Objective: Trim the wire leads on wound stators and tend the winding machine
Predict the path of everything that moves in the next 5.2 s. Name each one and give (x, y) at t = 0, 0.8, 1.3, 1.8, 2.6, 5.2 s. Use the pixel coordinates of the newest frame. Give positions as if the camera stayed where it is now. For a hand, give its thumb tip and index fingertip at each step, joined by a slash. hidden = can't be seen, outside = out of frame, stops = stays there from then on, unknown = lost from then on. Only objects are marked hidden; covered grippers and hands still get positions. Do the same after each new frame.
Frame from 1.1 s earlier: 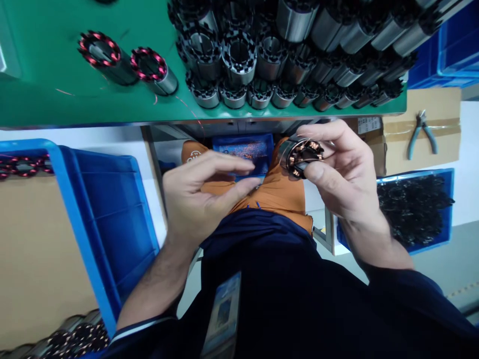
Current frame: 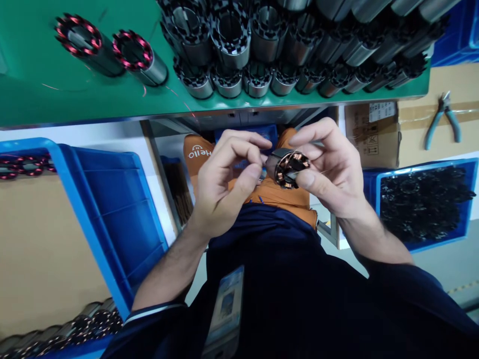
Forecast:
copper-wound stator: (288, 168) (293, 179) (277, 179) (259, 176) (260, 172) (282, 182)
left hand: (263, 165)/(263, 168) (296, 198)/(309, 140) (298, 208)/(282, 155) (291, 183)/(267, 149) (300, 176)/(280, 152) (280, 186)/(296, 177)
right hand: (297, 187)/(295, 142) (300, 196)/(297, 164) (299, 209)/(308, 181) (318, 148)/(306, 148) (289, 171)/(293, 167) (324, 169)/(315, 177)

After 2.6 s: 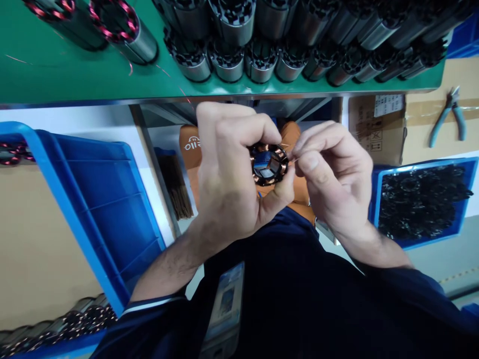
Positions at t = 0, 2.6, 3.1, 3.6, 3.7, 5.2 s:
copper-wound stator: (268, 165) (282, 175) (284, 174) (287, 179) (283, 174) outside
left hand: (308, 171)/(288, 143) (283, 181)/(302, 172) (290, 181)/(303, 164) (293, 190)/(304, 172) (291, 185)/(301, 165) outside
right hand: (297, 165)/(300, 161) (336, 163)/(321, 172) (335, 178)/(369, 156) (319, 163)/(356, 167) (325, 178)/(353, 174) unknown

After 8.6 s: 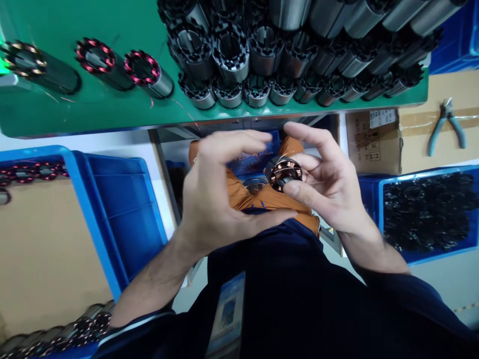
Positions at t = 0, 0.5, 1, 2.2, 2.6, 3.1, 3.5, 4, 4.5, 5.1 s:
copper-wound stator: (284, 174) (279, 188) (263, 176) (268, 187) (266, 196) (273, 193) (288, 193) (270, 192) (280, 195) (282, 195)
left hand: (295, 212)/(263, 148) (287, 195)/(310, 164) (296, 184)/(272, 155) (284, 179)/(273, 166) (275, 180)/(279, 180) (291, 206)/(290, 192) (281, 205)/(297, 205) (277, 201)/(286, 186) (283, 202)/(292, 188) (285, 203)/(296, 191)
right hand: (282, 196)/(286, 128) (293, 193)/(299, 183) (288, 188)/(296, 157) (276, 180)/(269, 172) (282, 200)/(276, 193) (285, 200)/(295, 196) (297, 207)/(294, 213) (305, 200)/(321, 198) (297, 205)/(319, 202) (298, 207)/(321, 206)

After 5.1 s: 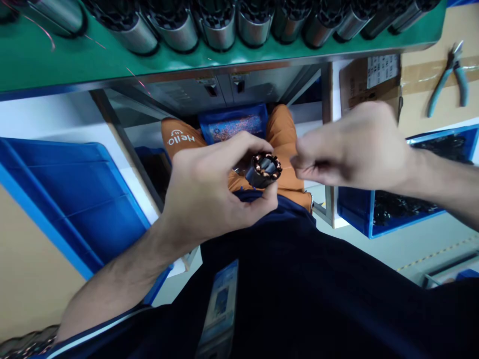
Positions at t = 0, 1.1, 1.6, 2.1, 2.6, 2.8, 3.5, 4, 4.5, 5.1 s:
copper-wound stator: (263, 170) (282, 176) (241, 169) (204, 159) (179, 182) (169, 186) (180, 186) (156, 156) (178, 146) (185, 147)
blue-handled wire cutters: (453, 71) (453, 71) (462, 77) (466, 80) (222, 184) (193, 186) (182, 189) (205, 159) (212, 162) (192, 163)
left hand: (270, 180)/(281, 163) (264, 184)/(289, 197) (259, 180)/(256, 171) (220, 164)/(214, 163) (218, 177)/(192, 182) (207, 185)/(185, 188) (204, 184)/(183, 191) (146, 158)/(173, 162) (179, 141)/(195, 150) (184, 143)/(200, 147)
right hand: (284, 182)/(312, 179) (308, 190)/(304, 193) (406, 101)/(421, 82) (430, 112)/(455, 88) (260, 194)/(225, 163) (247, 194)/(207, 165) (247, 191)/(207, 169) (237, 167)/(219, 134) (243, 165)/(228, 131) (239, 172)/(220, 129)

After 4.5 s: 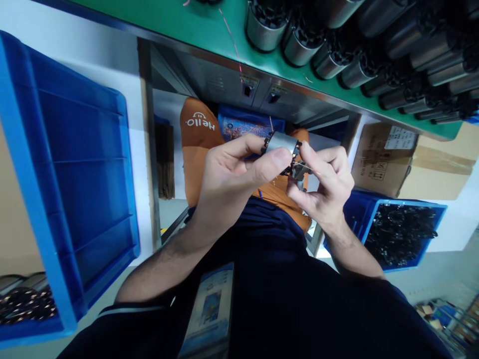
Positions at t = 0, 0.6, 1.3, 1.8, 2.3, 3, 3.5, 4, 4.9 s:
copper-wound stator: outside outside outside outside outside outside outside (249, 156) (250, 147)
copper-wound stator: (281, 152) (284, 154) outside outside outside hidden hidden hidden hidden
blue-handled wire cutters: (299, 176) (303, 176) (265, 166) (256, 168) (251, 169) (269, 168) (289, 167) (301, 172) (281, 161)
left hand: (296, 151)/(289, 160) (298, 154)/(291, 158) outside outside outside unknown
right hand: (289, 179)/(293, 146) (286, 186)/(300, 146) (262, 173)/(263, 150) (256, 177)/(255, 157) (254, 182)/(254, 159) unknown

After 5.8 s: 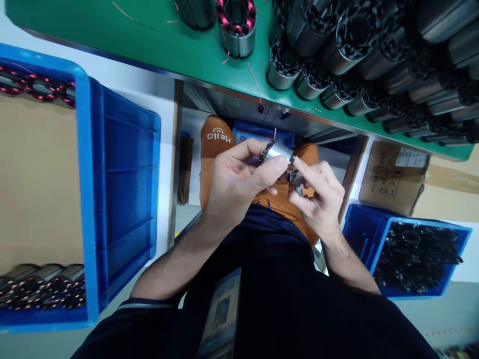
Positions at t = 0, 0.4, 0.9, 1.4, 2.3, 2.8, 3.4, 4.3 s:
copper-wound stator: (278, 160) (9, 169) outside outside hidden hidden hidden hidden
blue-handled wire cutters: (294, 177) (279, 168) hidden hidden (291, 195) (296, 190) (300, 197) (297, 182)
red-wound stator: (196, 13) (196, 13) (196, 13) (196, 13) (185, 51) (246, 166) (256, 179) (281, 159)
left hand: (292, 154)/(275, 160) outside/(10, 183) outside outside (225, 79)/(208, 66) (278, 175)/(259, 176) (271, 182)/(266, 185) (302, 157)/(284, 162)
right hand: (284, 187)/(286, 159) (274, 180)/(271, 157) unknown

